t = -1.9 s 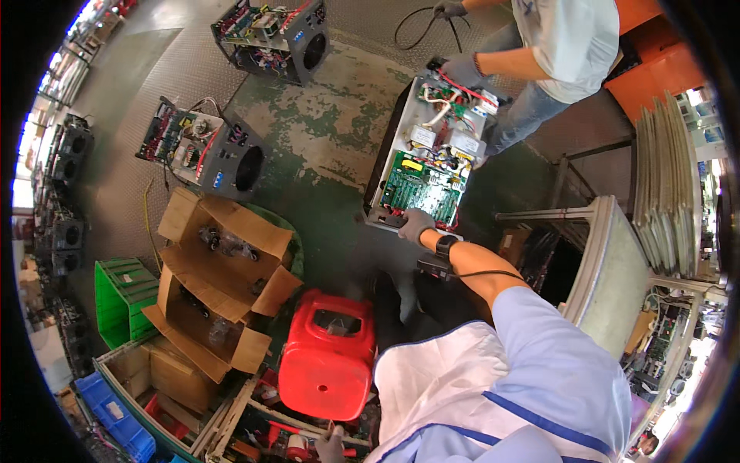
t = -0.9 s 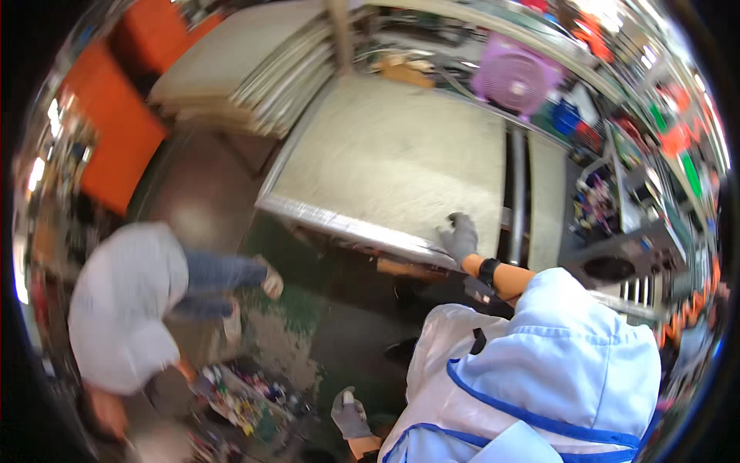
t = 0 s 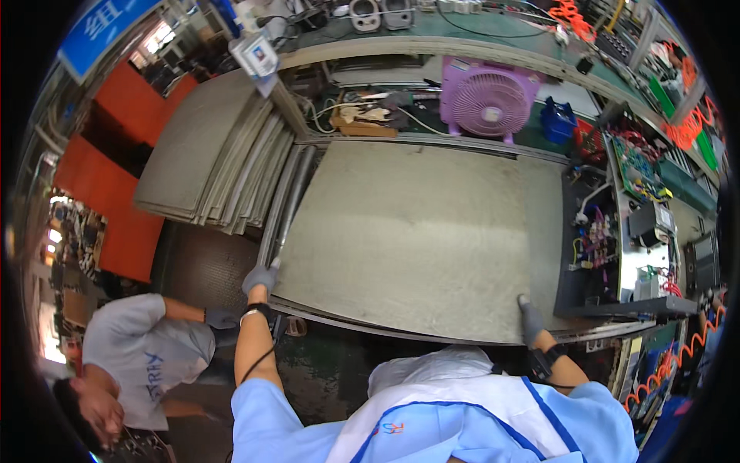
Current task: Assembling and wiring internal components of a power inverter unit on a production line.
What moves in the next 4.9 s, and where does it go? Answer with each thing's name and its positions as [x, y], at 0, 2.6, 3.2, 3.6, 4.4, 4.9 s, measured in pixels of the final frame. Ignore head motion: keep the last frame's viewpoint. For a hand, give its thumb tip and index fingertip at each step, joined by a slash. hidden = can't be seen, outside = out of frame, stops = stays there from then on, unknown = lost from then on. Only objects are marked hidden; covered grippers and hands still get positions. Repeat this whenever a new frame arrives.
grey-green pallet board: [405, 237] [191, 156] stops
left hand: [278, 261]/[264, 270] [278, 249]/[285, 260] [340, 270]/[343, 270] [349, 274]/[347, 273] [357, 285]/[349, 288] [342, 281]/[346, 280]
right hand: [520, 297]/[514, 301] [481, 357]/[480, 356] [502, 440]/[499, 443] [487, 419]/[486, 418] [459, 439]/[458, 436] [455, 439]/[454, 436]

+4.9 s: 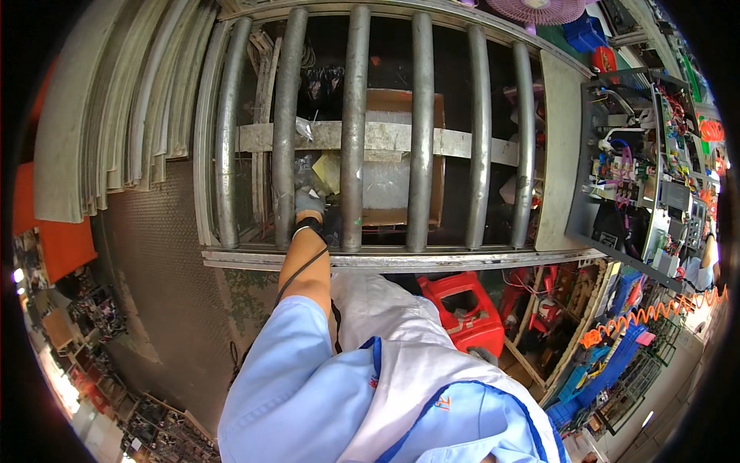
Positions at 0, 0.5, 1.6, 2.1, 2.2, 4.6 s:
left hand: [307, 183]/[311, 181] [306, 190]/[306, 186] [363, 111]/[361, 104] [671, 285]/[675, 272] [670, 285]/[675, 272] [565, 404]/[566, 404]
right hand: [470, 353]/[467, 349] [468, 347]/[464, 344] [537, 310]/[530, 308] [669, 277]/[671, 263] [670, 274]/[671, 259] [451, 375]/[451, 373]

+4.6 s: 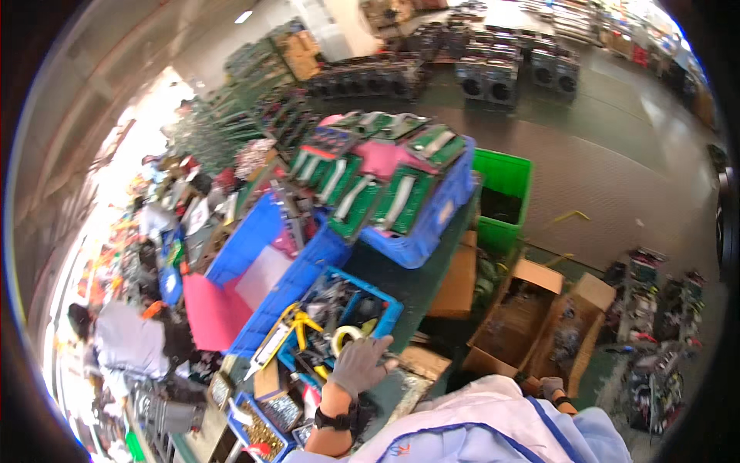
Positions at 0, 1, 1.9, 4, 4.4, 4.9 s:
bundle of coiled black cables: hidden hidden hidden [206, 462] [279, 355] [323, 338]
left hand: [395, 362]/[387, 340] [455, 251]/[461, 244] [455, 242]/[460, 239] [420, 360]/[440, 349] [273, 398]/[276, 383] [324, 403]/[322, 399]
right hand: [540, 380]/[539, 380] [495, 217]/[494, 211] [470, 244]/[470, 239] unknown

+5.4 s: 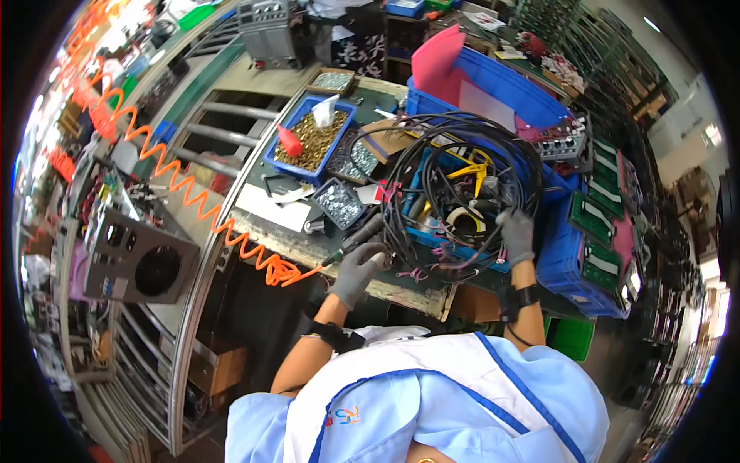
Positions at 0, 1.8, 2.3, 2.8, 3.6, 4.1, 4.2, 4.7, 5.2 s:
bundle of coiled black cables: [462, 191] [356, 202] stops
black power cable with pink terminals: hidden [174, 128] [213, 284] [159, 315] [148, 326] [155, 326] [155, 326] [176, 306] [174, 290]
pneumatic screwdriver with orange coiled hose: [361, 235] [361, 235] hidden hidden hidden hidden hidden [366, 236] [385, 268]
left hand: [377, 256]/[380, 246] [183, 171]/[181, 206] [97, 273]/[111, 281] [133, 320]/[127, 321] [130, 310]/[137, 302] [143, 305]/[148, 303] [136, 303]/[144, 301] [157, 278]/[166, 277] [163, 275]/[173, 271]

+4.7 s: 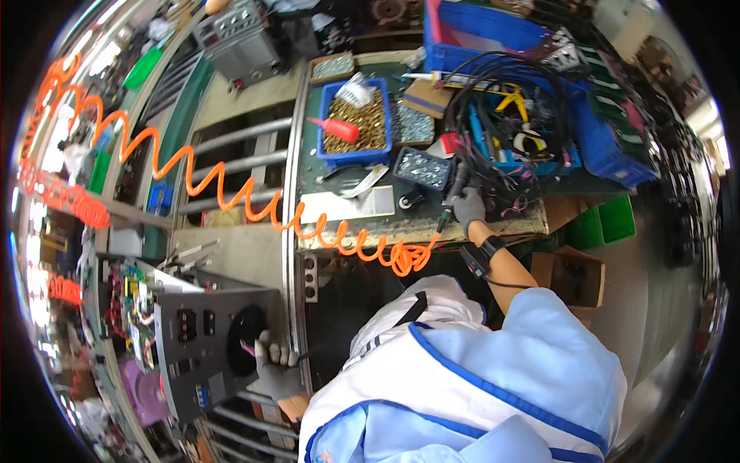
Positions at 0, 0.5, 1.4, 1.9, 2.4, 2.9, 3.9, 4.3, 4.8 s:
black power cable with pink terminals: [295, 361] [286, 343] [337, 325] [283, 343] [255, 313] [251, 316] [257, 322] [250, 326] [253, 331]
pneumatic screwdriver with orange coiled hose: [457, 188] [478, 212] [276, 374] [231, 416] [231, 415] [222, 404] [234, 430] [221, 424] [217, 439]
left hand: [254, 343]/[265, 335] [261, 335]/[272, 324] [326, 325]/[349, 313] [253, 331]/[266, 326] [203, 297]/[205, 281] [203, 301]/[207, 289] [204, 313]/[211, 300] [201, 313]/[207, 301] [192, 320]/[203, 301]
right hand: [452, 195]/[461, 191] [458, 180]/[461, 179] [342, 301]/[304, 288] [290, 342]/[265, 319] [300, 351]/[271, 320] [303, 351]/[272, 314] [317, 373]/[288, 338] [293, 366]/[266, 330] [288, 371]/[267, 346]

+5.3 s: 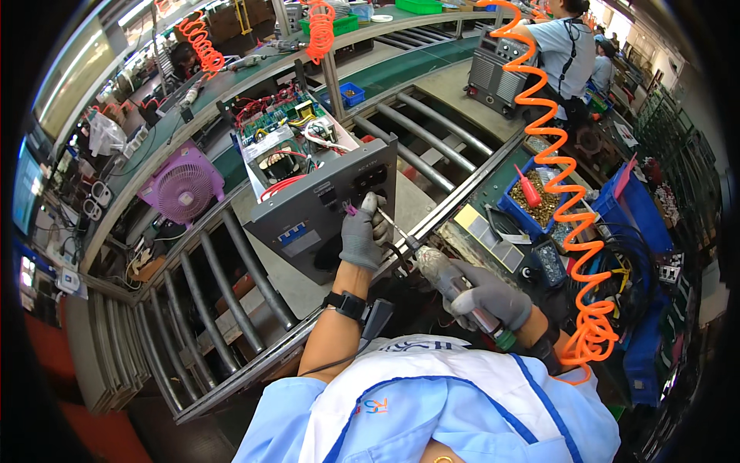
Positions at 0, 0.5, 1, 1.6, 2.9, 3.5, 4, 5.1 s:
black power cable with pink terminals: [393, 249] [391, 247] [390, 249] [385, 253] [405, 259] [404, 245] [405, 247] [409, 235]
pneumatic screwdriver with orange coiled hose: [451, 284] [439, 267] [431, 272] [428, 272] [475, 296] [464, 275] [444, 262] [458, 269]
left hand: [371, 194]/[381, 203] [369, 194]/[382, 194] [371, 191]/[377, 198] [368, 198]/[372, 205] [371, 205]/[382, 214] [375, 197]/[387, 204] [384, 190]/[391, 190] [376, 224]/[382, 216]
right hand: [462, 309]/[436, 272] [445, 291]/[420, 258] [429, 300]/[418, 246] [432, 300]/[412, 265] [493, 324]/[464, 299] [479, 301]/[447, 276] [447, 286]/[430, 242] [469, 297]/[444, 253]

